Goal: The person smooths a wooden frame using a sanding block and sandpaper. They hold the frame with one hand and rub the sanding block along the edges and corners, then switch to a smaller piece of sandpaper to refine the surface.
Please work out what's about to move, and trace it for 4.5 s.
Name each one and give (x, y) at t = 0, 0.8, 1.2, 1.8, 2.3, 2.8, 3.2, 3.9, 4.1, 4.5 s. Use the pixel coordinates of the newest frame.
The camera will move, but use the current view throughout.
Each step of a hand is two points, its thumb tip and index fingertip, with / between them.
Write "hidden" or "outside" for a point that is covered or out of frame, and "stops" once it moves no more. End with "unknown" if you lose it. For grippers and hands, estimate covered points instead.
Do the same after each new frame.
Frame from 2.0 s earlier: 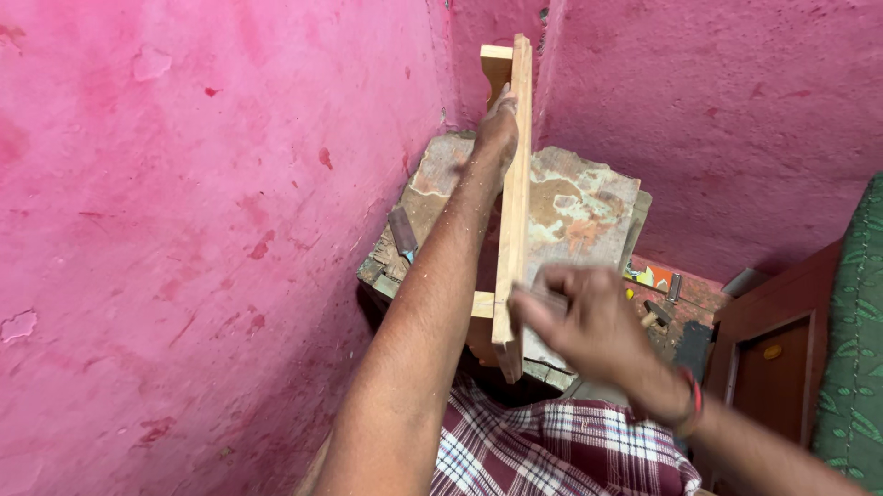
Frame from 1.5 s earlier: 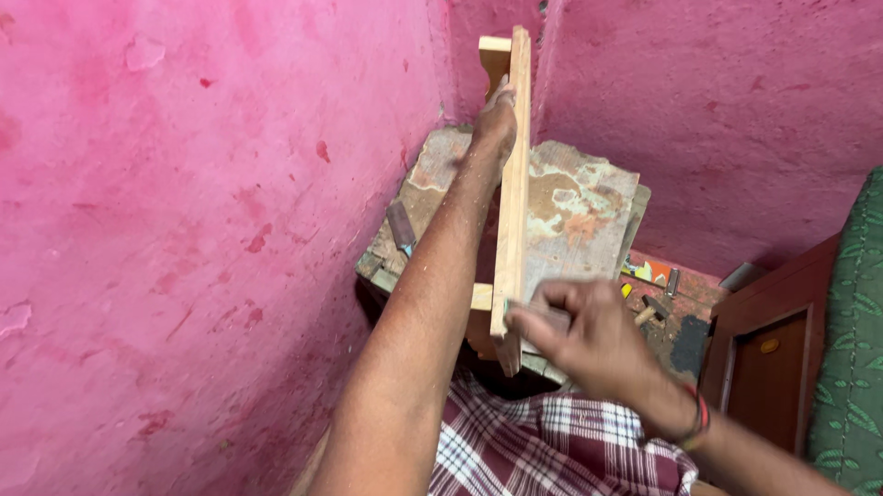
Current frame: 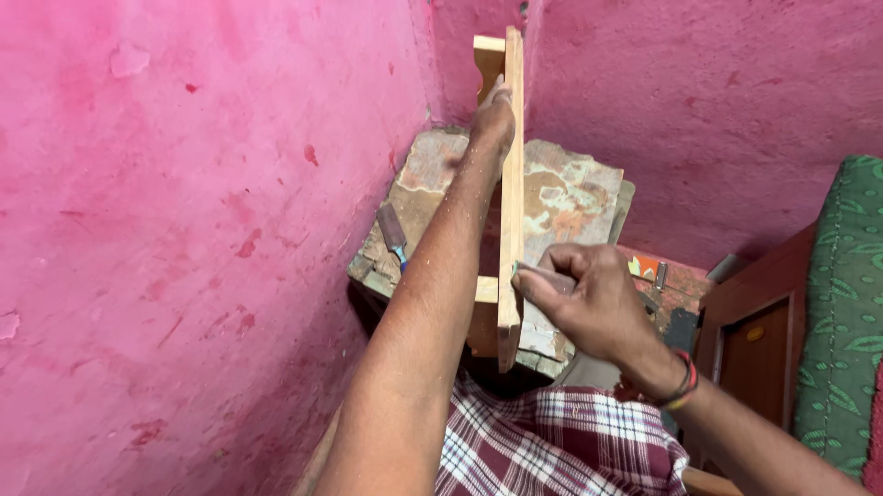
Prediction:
wooden frame with two legs: (510, 196) (507, 199) (503, 207) (501, 208) (501, 214) (504, 213) (498, 215) (496, 218) (498, 215) (490, 211)
folded piece of sandpaper: (546, 280) (541, 319) (529, 160) (526, 146) (526, 163) (526, 140) (513, 112) (511, 123) (505, 129) (491, 131)
left hand: (501, 87)/(500, 77) (495, 91)/(497, 80) (489, 97)/(492, 86) (486, 99)/(493, 87) (483, 100)/(490, 90) (484, 102)/(487, 108) (472, 110)/(475, 119) (473, 96)/(467, 94) (473, 81)/(449, 79) (463, 57)/(458, 39)
right hand: (526, 277)/(550, 306) (521, 310)/(537, 334) (517, 165)/(539, 184) (506, 152)/(533, 168) (509, 170)/(521, 188) (508, 143)/(523, 158) (504, 115)/(526, 127) (510, 90)/(513, 117) (503, 91)/(504, 121) (491, 93)/(495, 127)

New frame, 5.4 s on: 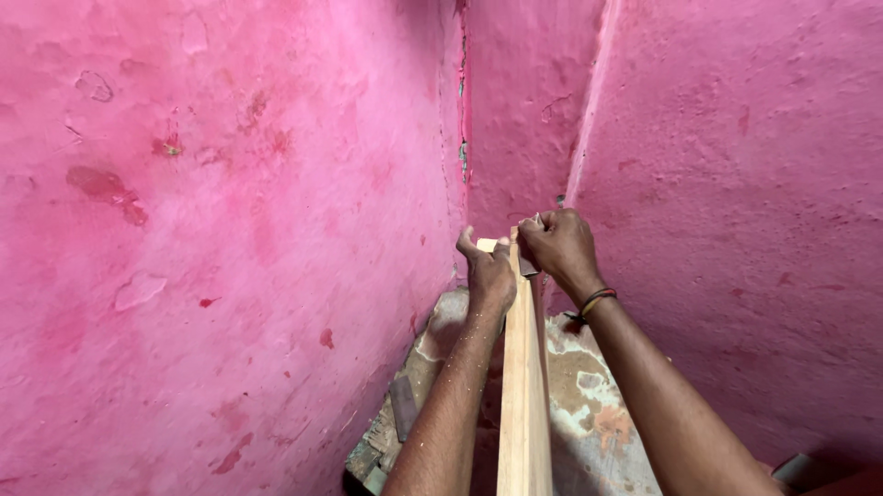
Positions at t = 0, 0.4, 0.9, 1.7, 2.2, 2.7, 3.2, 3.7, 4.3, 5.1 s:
folded piece of sandpaper: (527, 256) (528, 253) (524, 256) (524, 255) (522, 265) (524, 286) (522, 319) (520, 264) (530, 368) (542, 349)
right hand: (528, 222)/(530, 245) (526, 222)/(533, 246) (522, 221)/(527, 246) (521, 224)/(525, 249) (522, 231)/(528, 259) (528, 251)/(534, 280) (529, 281)/(531, 312) (524, 232)/(526, 254) (531, 317)/(536, 348) (544, 304)/(547, 336)

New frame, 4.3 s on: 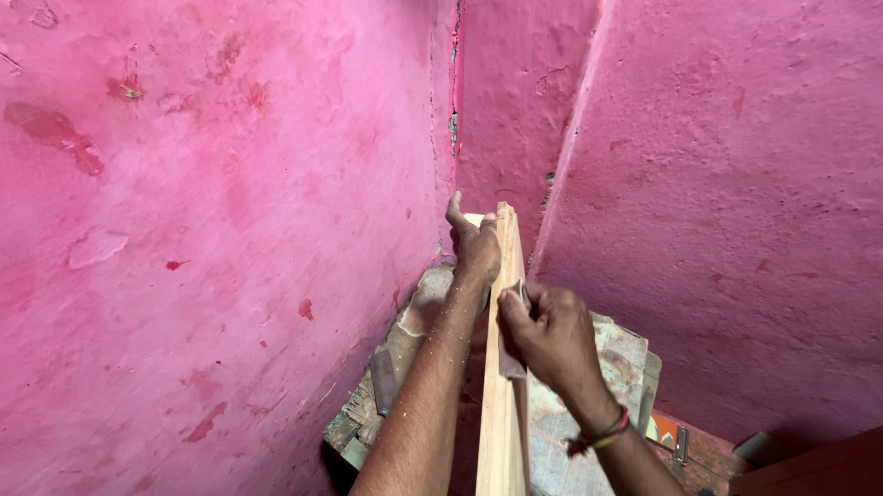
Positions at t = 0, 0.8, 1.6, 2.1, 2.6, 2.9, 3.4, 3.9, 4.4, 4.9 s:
wooden frame with two legs: (499, 379) (508, 377) (512, 371) (506, 377) (524, 361) (533, 365) (524, 376) (524, 365) (513, 376) (508, 365)
folded piece of sandpaper: (510, 344) (523, 326) (522, 240) (520, 376) (528, 226) (539, 241) (537, 343) (529, 224) (519, 343) (510, 219)
left hand: (488, 218)/(454, 195) (501, 213)/(463, 189) (501, 213)/(461, 188) (498, 211)/(461, 186) (506, 211)/(469, 188) (514, 211)/(476, 186) (509, 212)/(471, 187) (505, 210)/(465, 185) (496, 211)/(452, 189) (488, 210)/(446, 191)
right hand: (513, 293)/(517, 324) (527, 281)/(529, 313) (525, 200)/(528, 223) (520, 321)/(528, 351) (529, 194)/(532, 213) (539, 205)/(544, 229) (537, 294)/(538, 328) (525, 194)/(527, 212) (521, 287)/(524, 318) (512, 188)/(516, 212)

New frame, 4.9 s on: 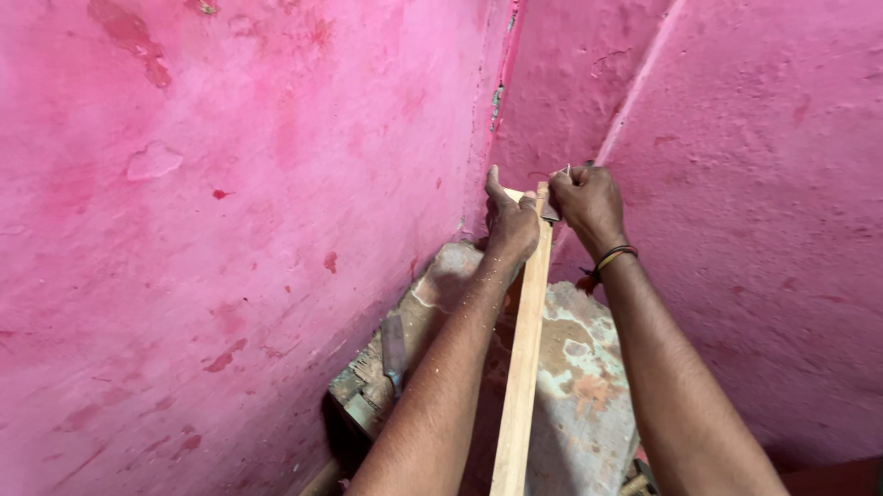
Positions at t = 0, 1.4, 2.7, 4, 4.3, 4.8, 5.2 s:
wooden frame with two legs: (524, 351) (513, 364) (519, 390) (518, 401) (509, 392) stops
folded piece of sandpaper: (552, 207) (583, 274) (517, 431) outside (492, 435) outside outside
left hand: (529, 195)/(489, 169) (536, 187)/(477, 174) (495, 422)/(477, 353) (461, 494)/(482, 436) (442, 492)/(469, 433) stops
right hand: (559, 176)/(559, 201) (594, 247)/(583, 263) (530, 438)/(530, 436) outside (503, 452)/(503, 452) outside outside

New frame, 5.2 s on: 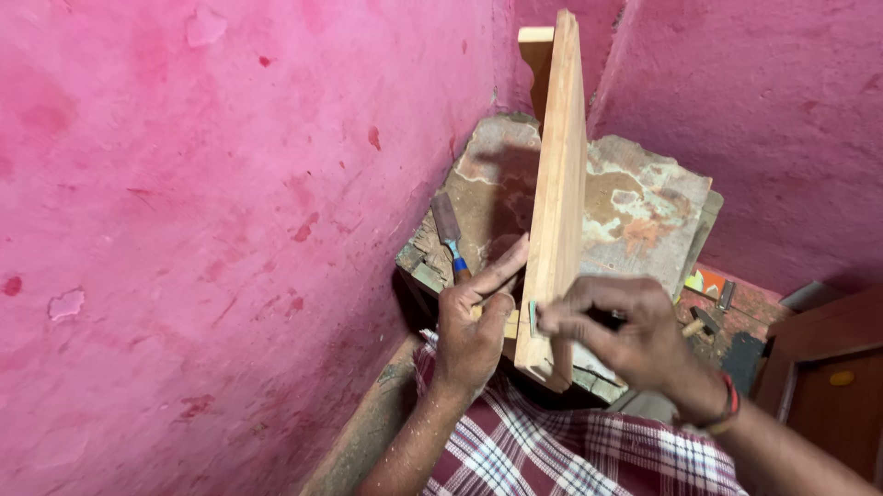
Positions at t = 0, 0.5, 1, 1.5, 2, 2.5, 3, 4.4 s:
folded piece of sandpaper: (534, 318) (543, 272) (537, 343) (553, 297) (555, 347) (563, 305) (562, 324) (561, 323)
left hand: (504, 298)/(523, 246) (509, 297)/(529, 245) (512, 295)/(533, 243) (517, 294)/(538, 243) (523, 297)/(547, 242) (526, 292)/(547, 239) stops
right hand: (550, 311)/(551, 317) (560, 280)/(558, 287) (555, 345)/(558, 347) (573, 313)/(571, 313) (570, 342)/(571, 352) (579, 321)/(582, 325) stops

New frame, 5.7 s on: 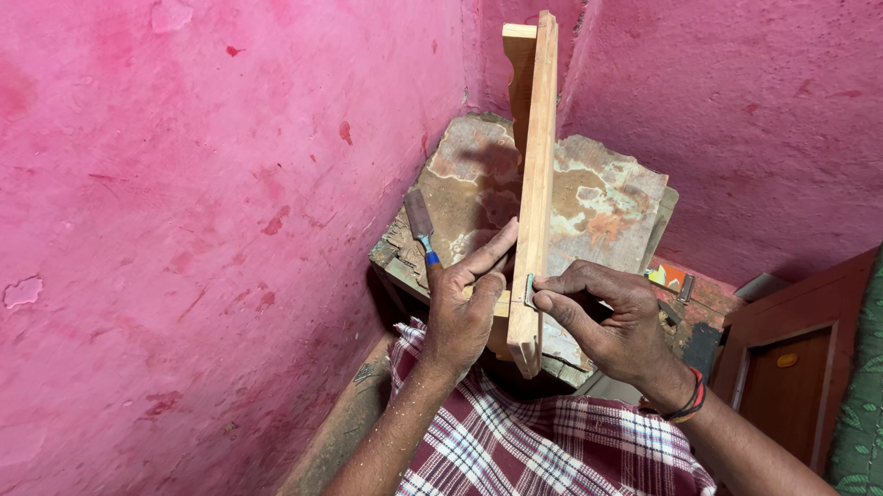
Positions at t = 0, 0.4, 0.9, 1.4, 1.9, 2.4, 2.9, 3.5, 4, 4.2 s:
folded piece of sandpaper: (530, 289) (530, 294) (533, 216) (531, 228) (538, 239) (531, 226) (524, 232) (533, 190) (528, 169) (522, 195)
left hand: (497, 279)/(514, 225) (522, 244)/(516, 208) (518, 244)/(513, 202) (519, 241)/(513, 200) (526, 212)/(527, 169) (501, 148)/(513, 151) (468, 118)/(520, 131) (500, 93)/(515, 94) (489, 104)/(512, 95) (481, 98)/(516, 88)
right hand: (543, 304)/(540, 294) (542, 307)/(538, 297) (546, 231)/(542, 226) (541, 242)/(539, 245) (549, 246)/(544, 247) (546, 229)/(541, 226) (540, 231)/(535, 232) (544, 191)/(543, 194) (538, 168)/(535, 169) (532, 200)/(532, 203)

